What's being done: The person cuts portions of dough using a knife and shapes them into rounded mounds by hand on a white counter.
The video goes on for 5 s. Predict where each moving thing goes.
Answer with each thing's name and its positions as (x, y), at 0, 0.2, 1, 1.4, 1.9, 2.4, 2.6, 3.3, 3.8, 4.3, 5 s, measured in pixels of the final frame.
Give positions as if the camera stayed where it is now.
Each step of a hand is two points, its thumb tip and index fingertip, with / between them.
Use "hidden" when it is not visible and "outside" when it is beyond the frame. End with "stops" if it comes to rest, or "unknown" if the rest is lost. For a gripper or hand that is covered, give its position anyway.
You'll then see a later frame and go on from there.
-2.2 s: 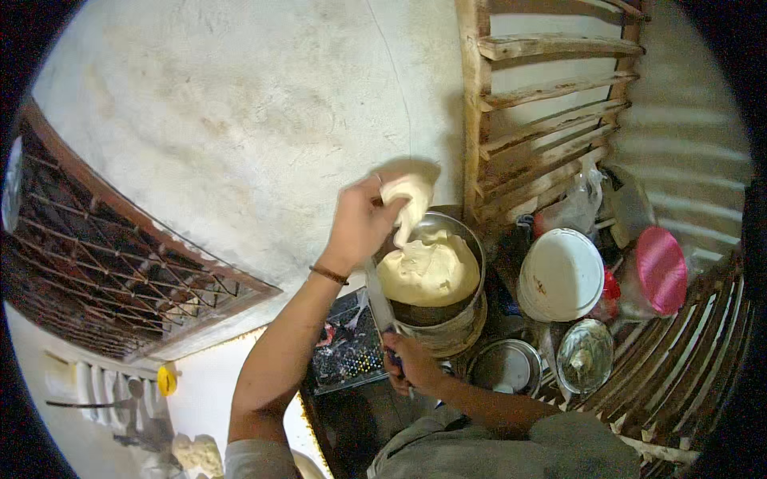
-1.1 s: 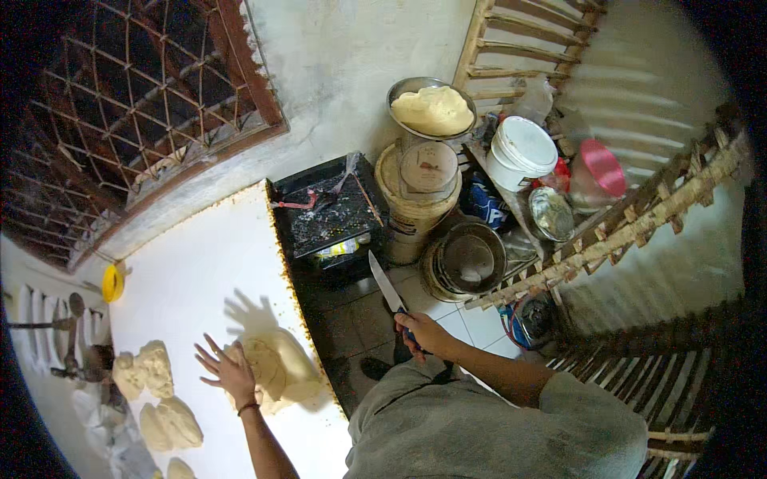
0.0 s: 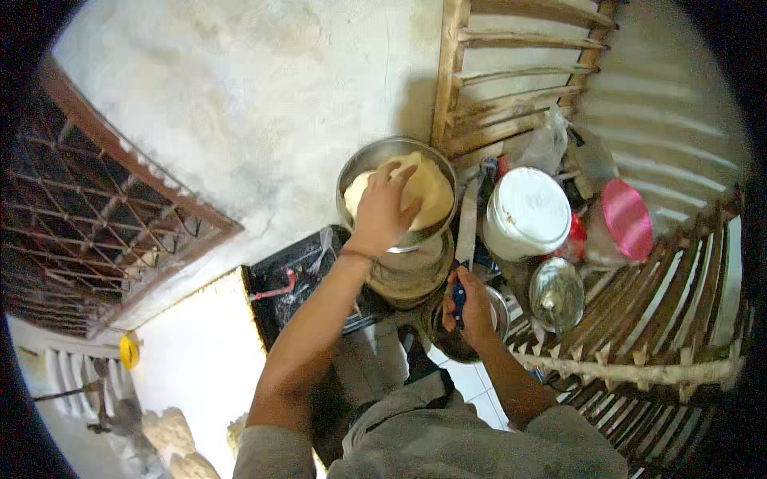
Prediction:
blue-handled knife: (463, 263) (460, 229) (394, 211) (345, 227) (356, 385) (363, 420) (367, 424) (273, 456) (240, 457) (247, 376) (247, 376)
large lumpy dough mound: (237, 433) (237, 433) (237, 433) (237, 433) (237, 433) (237, 433) (237, 433) (237, 433) (237, 433) (237, 433) (268, 442)
small dough piece: hidden hidden (414, 165) (304, 135) (173, 451) (240, 430) hidden hidden hidden hidden hidden
small dough scrap: hidden hidden hidden hidden hidden hidden hidden outside outside (267, 459) hidden
left hand: (416, 202)/(411, 168) (417, 188)/(410, 169) (411, 168)/(421, 153) (281, 143)/(283, 118) (168, 451)/(167, 439) (254, 432)/(232, 418) (248, 428)/(232, 420) outside outside (261, 477)/(257, 462) (224, 439)/(213, 432)
right hand: (462, 271)/(449, 287) (461, 235)/(444, 253) (394, 216)/(387, 235) (346, 231)/(341, 252) (356, 394)/(359, 410) (363, 431)/(365, 443) (367, 436)/(371, 447) (287, 466)/(299, 471) (256, 473)/(262, 466) (267, 464)/(270, 457) (383, 324)/(380, 317)

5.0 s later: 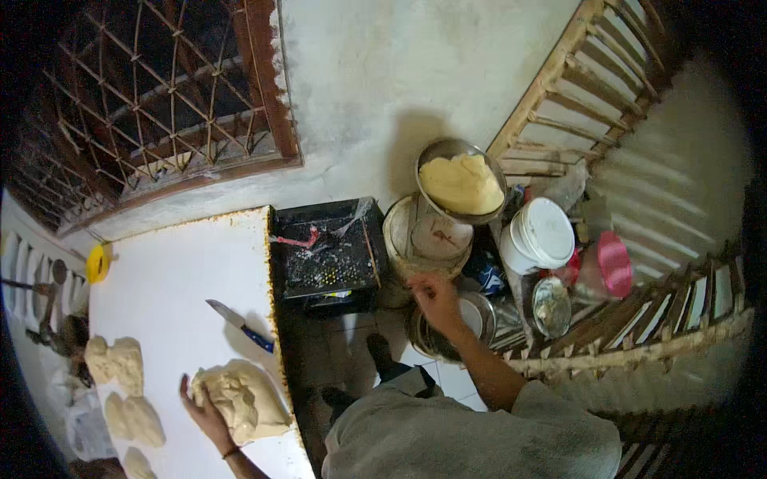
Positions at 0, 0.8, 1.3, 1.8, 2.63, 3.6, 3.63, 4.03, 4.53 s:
blue-handled knife: (241, 326) (241, 326) (241, 326) (241, 326) (241, 326) (241, 326) (241, 326) (241, 326) (261, 298)
smooth dough portion: (461, 184) (461, 184) (454, 190) (470, 180) (567, 127) (210, 354) (200, 380) outside (161, 473)
left hand: (198, 386)/(183, 376) (219, 394)/(208, 384) (350, 231)/(346, 223) (416, 158)/(413, 162) (417, 178)/(407, 167) (180, 350)/(187, 319) (175, 374)/(178, 344) outside (161, 426)/(167, 439)
right hand: (414, 288)/(411, 281) (407, 323)/(407, 314) (431, 208)/(428, 165) (466, 162)/(468, 146) (613, 106)/(594, 81) (256, 358)/(227, 329) (253, 372)/(228, 349) (224, 331)/(218, 323) (278, 314)/(279, 304)

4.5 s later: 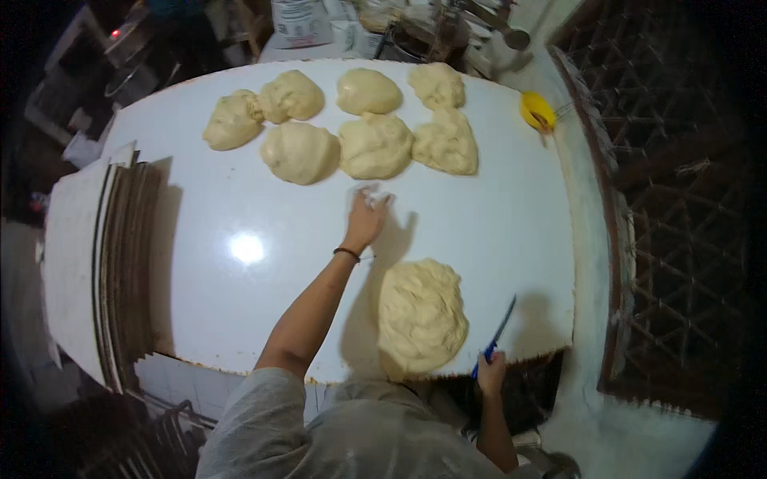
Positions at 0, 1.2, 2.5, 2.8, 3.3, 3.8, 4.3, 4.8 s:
blue-handled knife: (495, 339) (436, 305) (378, 268) (367, 299) (379, 366) (474, 352) (470, 324) (470, 324)
large lumpy dough mound: (421, 316) (368, 354) (404, 286) (405, 298) (397, 316) stops
folded dough portion: hidden hidden hidden (344, 316) (307, 355) (285, 336) (319, 372) (545, 477)
left hand: (372, 197)/(345, 189) (352, 361)/(351, 340) (358, 312)/(354, 296) (331, 346)/(327, 331) (266, 371)/(264, 361) (308, 383)/(298, 326) (314, 374)/(324, 364) (505, 443)/(522, 418)
right hand: (477, 352)/(486, 354) (408, 333)/(422, 328) (375, 287)/(386, 295) (370, 326)/(381, 331) (369, 369)/(379, 366) (461, 367)/(468, 366) (433, 385)/(437, 375) outside/(556, 475)

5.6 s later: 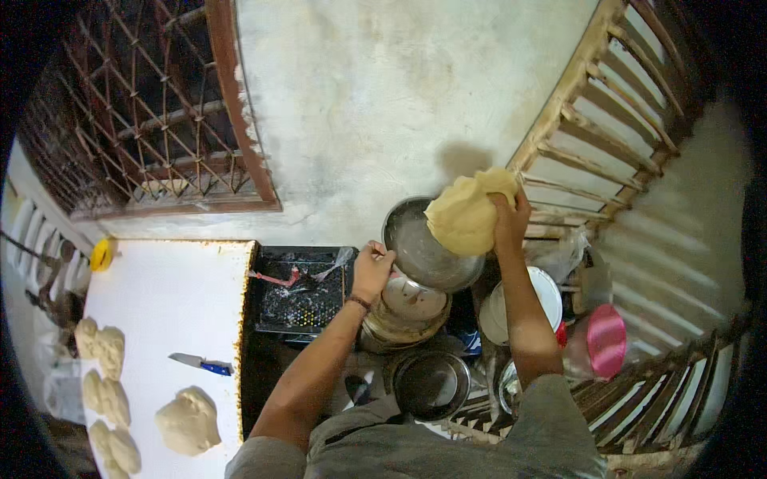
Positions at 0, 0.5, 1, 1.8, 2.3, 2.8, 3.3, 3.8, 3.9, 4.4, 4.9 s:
blue-handled knife: (200, 363) (200, 363) (200, 363) (196, 361) (188, 382) (193, 398) (245, 425) (194, 354) stops
folded dough portion: (470, 212) (428, 248) (436, 249) stops
small dough piece: hidden hidden hidden hidden hidden (105, 403) (105, 403) (178, 408) (170, 399) (430, 210) (455, 235)
left hand: (385, 251)/(377, 251) (387, 257)/(378, 240) (351, 280)/(348, 264) (187, 416)/(160, 409) (179, 425)/(161, 412) (187, 416)/(171, 408) (190, 430)/(166, 424) (216, 410)/(208, 395) (207, 408)/(200, 397) (262, 362)/(258, 344) (242, 369)/(238, 357)
right hand: (483, 191)/(485, 178) (411, 237)/(426, 213) (445, 212)/(448, 205) (220, 369)/(218, 348) (201, 397)/(210, 397) (209, 416)/(221, 412) (260, 438)/(272, 431) (211, 365)/(213, 352) (198, 373)/(201, 367) (422, 234)/(433, 219) (454, 259)/(472, 235)

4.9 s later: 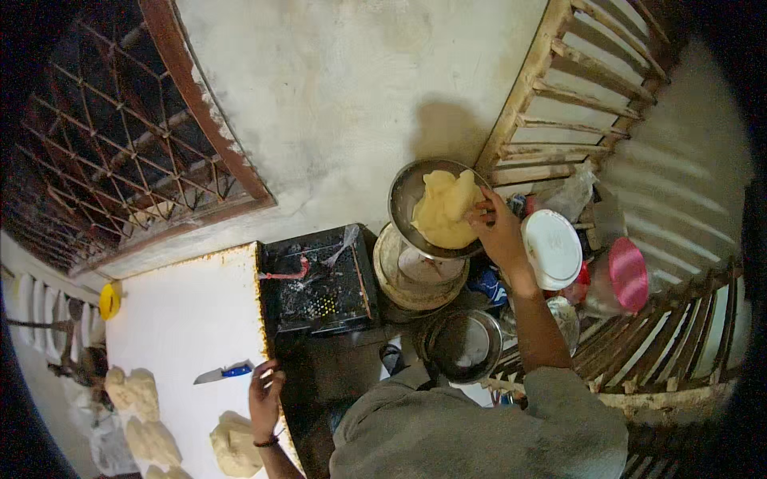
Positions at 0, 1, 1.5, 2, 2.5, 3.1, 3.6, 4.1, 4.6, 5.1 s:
blue-handled knife: (223, 374) (223, 374) (223, 374) (243, 331) (515, 220) (442, 207) (441, 237) (432, 246) (309, 382) (258, 374)
small dough scrap: hidden hidden hidden hidden hidden (430, 207) (421, 193) (357, 230) hidden hidden
left hand: (277, 377)/(270, 366) (227, 414)/(224, 415) (233, 415)/(222, 405) (244, 344)/(235, 334) (453, 232)/(449, 213) (429, 210)/(430, 202) (415, 196)/(416, 190) (353, 247)/(340, 240) (239, 426)/(228, 416) (258, 436)/(234, 415)
right hand: (467, 217)/(480, 189) (457, 419)/(456, 417) (459, 335)/(456, 331) (359, 344)/(352, 347) (501, 249)/(493, 256) (452, 247)/(456, 238) (444, 264)/(449, 260) (430, 284)/(438, 272) (322, 402)/(331, 391) (274, 395)/(271, 377)

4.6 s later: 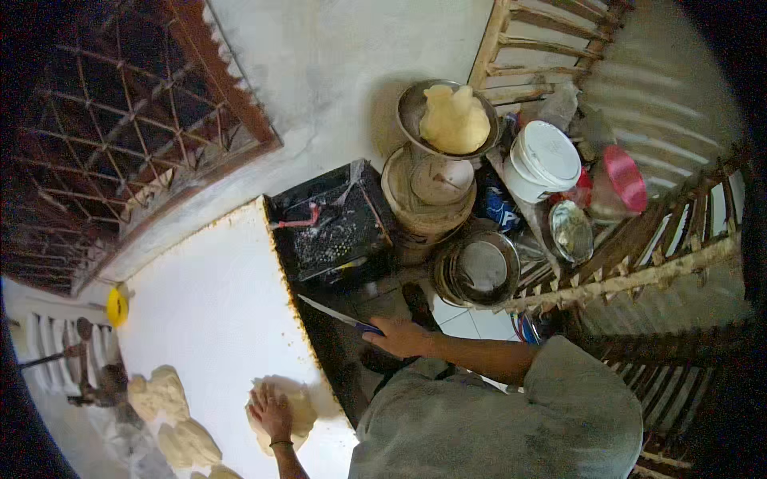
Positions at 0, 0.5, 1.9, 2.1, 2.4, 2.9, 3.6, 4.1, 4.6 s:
blue-handled knife: (345, 319) (286, 331) (272, 325) stops
steel weighing bowl: (448, 119) (448, 119) (443, 123) (445, 121) (443, 124) (452, 117) (400, 121) (410, 127) (421, 133)
folded dough portion: (454, 120) (454, 120) (453, 124) (457, 116) (478, 113) (545, 85) (447, 105) outside outside
left hand: (275, 395)/(262, 387) (298, 400)/(268, 381) (396, 133)/(387, 122) (397, 133)/(388, 115) (399, 135)/(389, 116) (406, 137)/(392, 122) (382, 134)/(379, 124) outside/(256, 474) outside
right hand: (362, 338)/(367, 327) (307, 350)/(301, 330) (435, 147)/(420, 110) (444, 106)/(445, 88) (481, 90)/(484, 84) (515, 92)/(521, 84) (431, 146)/(444, 104) (262, 405)/(225, 393) (283, 349)/(281, 339)

